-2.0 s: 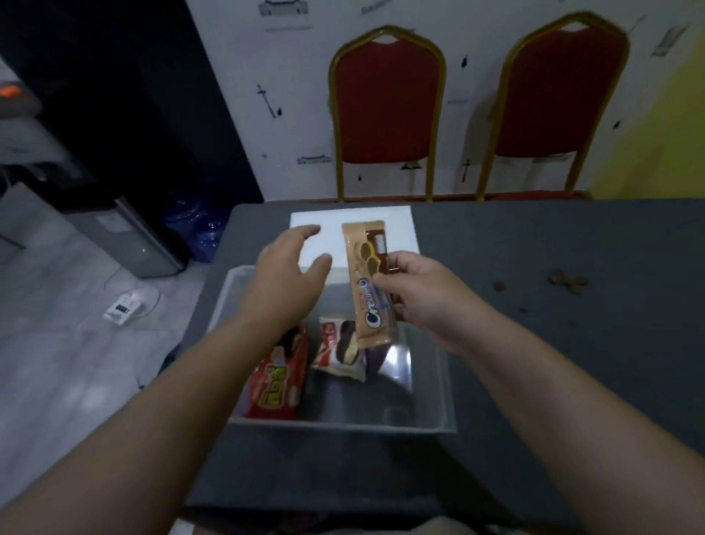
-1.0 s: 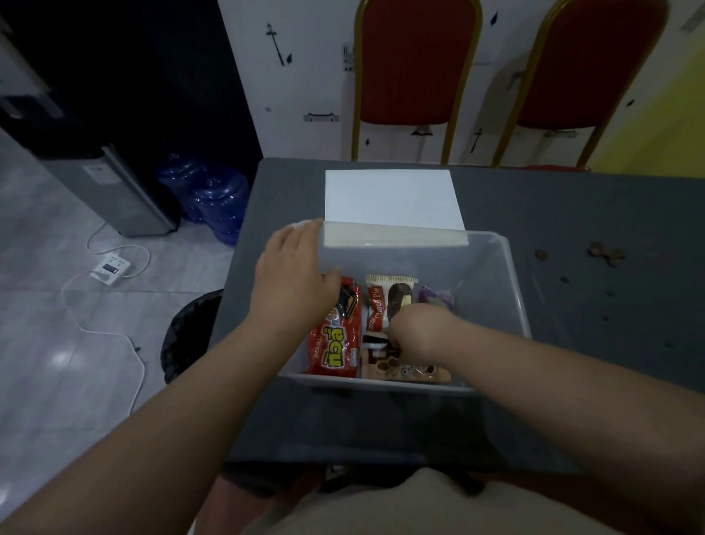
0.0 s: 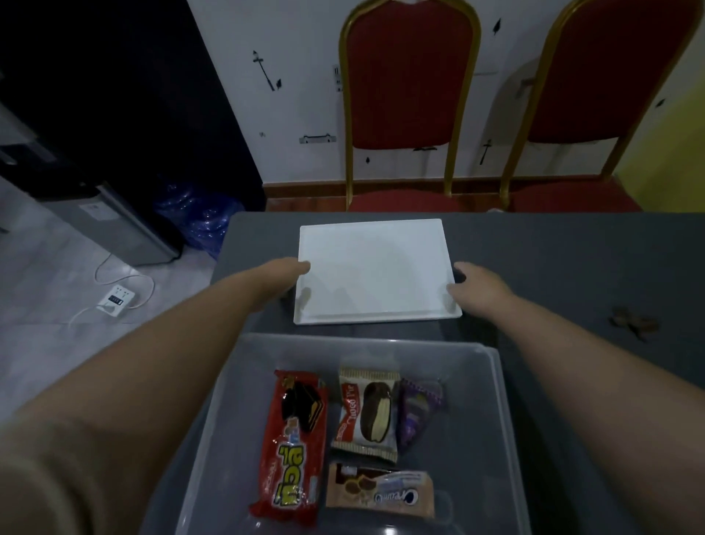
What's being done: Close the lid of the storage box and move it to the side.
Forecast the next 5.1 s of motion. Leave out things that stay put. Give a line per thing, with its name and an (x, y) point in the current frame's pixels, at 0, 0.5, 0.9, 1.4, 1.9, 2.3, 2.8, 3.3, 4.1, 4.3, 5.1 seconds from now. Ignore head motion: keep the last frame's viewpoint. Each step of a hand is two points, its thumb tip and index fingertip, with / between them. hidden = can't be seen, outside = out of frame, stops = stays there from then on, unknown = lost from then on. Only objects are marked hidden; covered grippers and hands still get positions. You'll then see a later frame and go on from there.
white box lid: (376, 270) (377, 270) (382, 221) (354, 419) (348, 450) (350, 450) (352, 448) (361, 430) (366, 425) (363, 431) (364, 431)
left hand: (307, 263)/(302, 266) (312, 247)/(306, 265) (265, 206)/(290, 190) (217, 407)/(212, 339) (225, 421)/(234, 380) (227, 422)/(231, 380) (239, 423)/(224, 382) (240, 353)/(248, 333) (243, 323)/(255, 333) (242, 334)/(247, 341) (246, 329)/(248, 338)
right hand: (451, 285)/(444, 280) (441, 260)/(445, 266) (526, 214)/(491, 218) (517, 432)/(530, 415) (502, 484)/(490, 481) (505, 482)/(484, 469) (501, 484)/(481, 463) (485, 389)/(490, 344) (481, 343)/(469, 329) (482, 350)/(470, 338) (484, 352)/(476, 336)

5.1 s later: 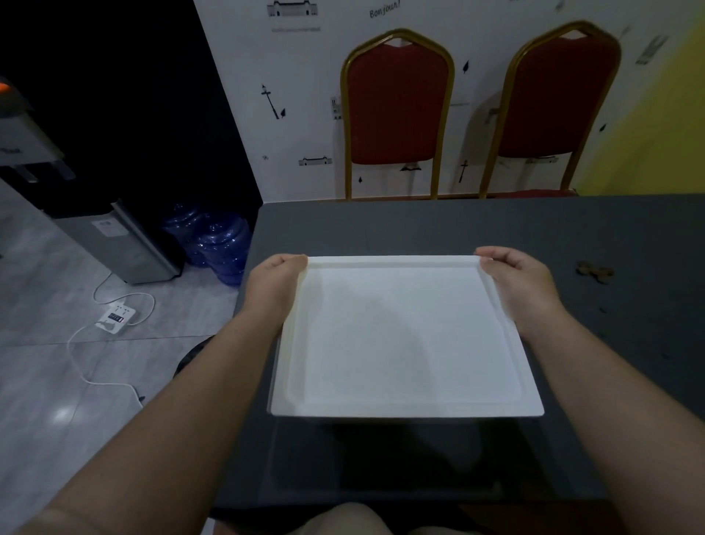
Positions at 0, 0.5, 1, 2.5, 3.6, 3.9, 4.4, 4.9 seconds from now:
white box lid: (400, 330) (401, 331) (400, 331) (397, 300) (357, 167) (357, 168) (364, 169) (364, 169)
clear plastic storage box: (400, 419) (400, 419) (400, 419) (398, 383) (359, 238) (358, 240) (351, 229) (351, 229)
left hand: (305, 259)/(309, 263) (308, 262)/(310, 267) (299, 256)/(305, 244) (316, 365)/(282, 289) (289, 189)/(282, 167) (287, 188)/(279, 168) (394, 212)/(371, 172) (690, 298)/(679, 258)
right hand: (484, 260)/(477, 252) (482, 260)/(475, 252) (485, 259)/(471, 252) (482, 385)/(496, 289) (400, 195)/(412, 158) (400, 193)/(414, 157) (465, 209)/(499, 178) outside

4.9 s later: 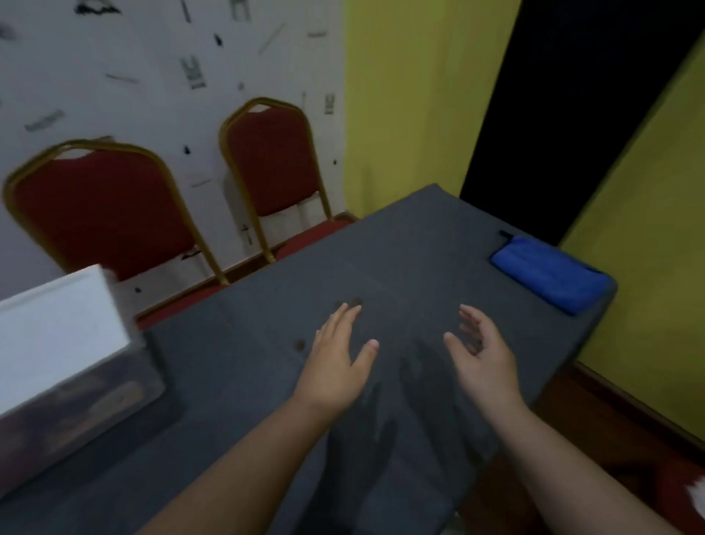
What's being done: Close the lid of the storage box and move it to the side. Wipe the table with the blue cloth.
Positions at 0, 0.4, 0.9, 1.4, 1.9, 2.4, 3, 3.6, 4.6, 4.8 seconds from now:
blue cloth: (551, 272) (551, 272) (550, 261) (555, 264) (547, 273) (513, 265) (387, 334) (369, 300) (304, 349) (329, 349)
bunch of brown snack crumbs: (345, 309) (345, 309) (345, 309) (345, 309) (345, 309) (345, 309) (345, 309) (339, 320) (310, 394) (312, 395)
left hand: (375, 336)/(359, 300) (497, 273)/(478, 256) (522, 279)/(519, 264) (531, 257)/(533, 257) (501, 260)/(501, 234) (448, 288)/(442, 269) (339, 364)/(324, 347) (293, 405)/(276, 388) (264, 441)/(242, 420) (266, 423)/(246, 405)
right hand: (446, 332)/(459, 303) (538, 277)/(543, 261) (539, 293)/(542, 282) (546, 270)/(543, 262) (542, 268)/(547, 272) (512, 263)/(507, 264) (389, 337)/(378, 332) (369, 310)/(361, 303) (305, 355)/(287, 353) (334, 344)/(314, 340)

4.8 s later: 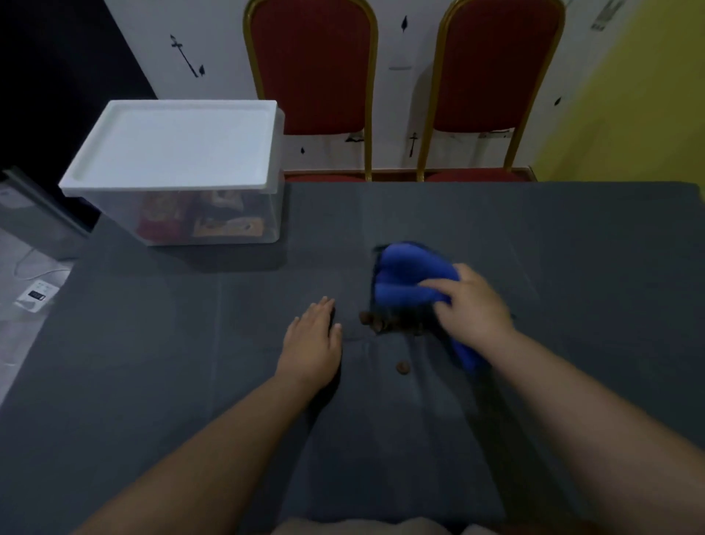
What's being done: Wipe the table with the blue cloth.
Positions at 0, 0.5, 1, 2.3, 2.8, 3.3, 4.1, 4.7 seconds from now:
blue cloth: (427, 296) (540, 379) (389, 323) (482, 355) (302, 336) (343, 317) (246, 312) (345, 332)
bunch of brown snack crumbs: (386, 324) (396, 325) (356, 322) (356, 335) (290, 324) (243, 325) (236, 343) (321, 329)
left hand: (335, 319)/(329, 294) (362, 317)/(361, 292) (322, 333)/(315, 302) (196, 348)/(190, 318) (172, 337)/(175, 308) (146, 331)/(144, 298) (148, 360)/(138, 325) (135, 353)/(131, 316)
right hand: (436, 295)/(418, 279) (527, 374)/(529, 358) (382, 310)/(375, 303) (473, 341)/(481, 338) (292, 321)/(304, 321) (331, 304)/(345, 295) (239, 321)/(234, 306) (335, 326)/(347, 315)

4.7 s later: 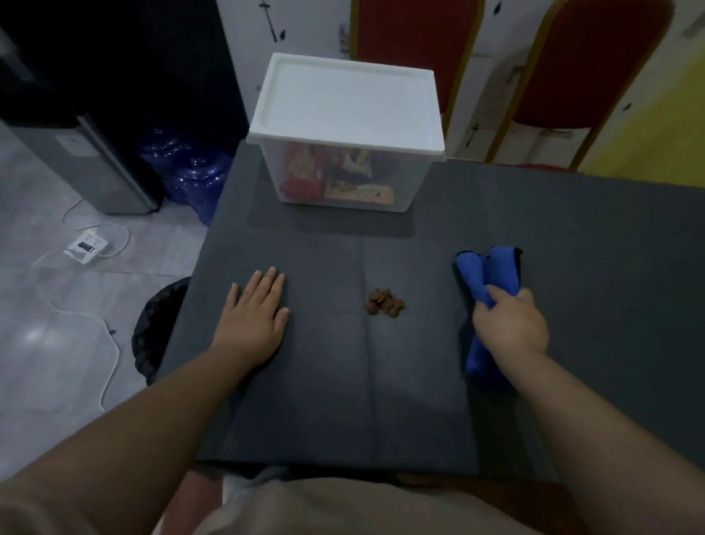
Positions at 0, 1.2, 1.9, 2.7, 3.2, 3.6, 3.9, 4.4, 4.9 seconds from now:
blue cloth: (491, 303) (345, 254) (353, 312) (168, 277) (233, 280) (289, 304) (205, 294) (189, 297) (386, 346)
left hand: (285, 303)/(278, 269) (218, 289)/(221, 257) (162, 270)/(178, 259) (93, 267)/(112, 253) (128, 264)/(146, 250) (156, 269)/(174, 255) (121, 280)/(140, 267) (116, 280)/(135, 264) (197, 292)/(196, 261)
right hand: (487, 296)/(488, 288) (338, 251)/(338, 242) (347, 299)/(354, 293) (162, 260)/(162, 255) (229, 264)/(222, 262) (281, 287)/(285, 284) (196, 280)/(204, 267) (190, 279)/(180, 272) (368, 343)/(395, 325)

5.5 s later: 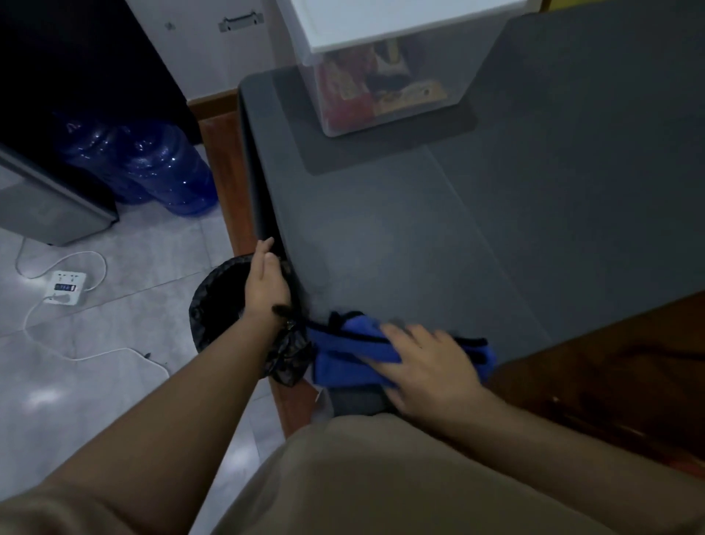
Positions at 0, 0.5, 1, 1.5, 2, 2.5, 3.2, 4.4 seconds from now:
blue cloth: (386, 353) (409, 210) (511, 193) (383, 270) (551, 216) (646, 292) (561, 268) outside
left hand: (266, 253)/(271, 238) (278, 234)/(281, 216) (283, 222)/(305, 232) (283, 218)/(304, 233) (326, 209)/(314, 188) (434, 198)/(428, 178) (539, 134)/(526, 109) (527, 163)/(503, 139)
right hand: (387, 381)/(367, 353) (398, 226)/(393, 204) (504, 199)/(499, 187) (389, 296)/(365, 272) (537, 225)/(533, 210) (633, 315)/(621, 282) (568, 292)/(538, 273) outside

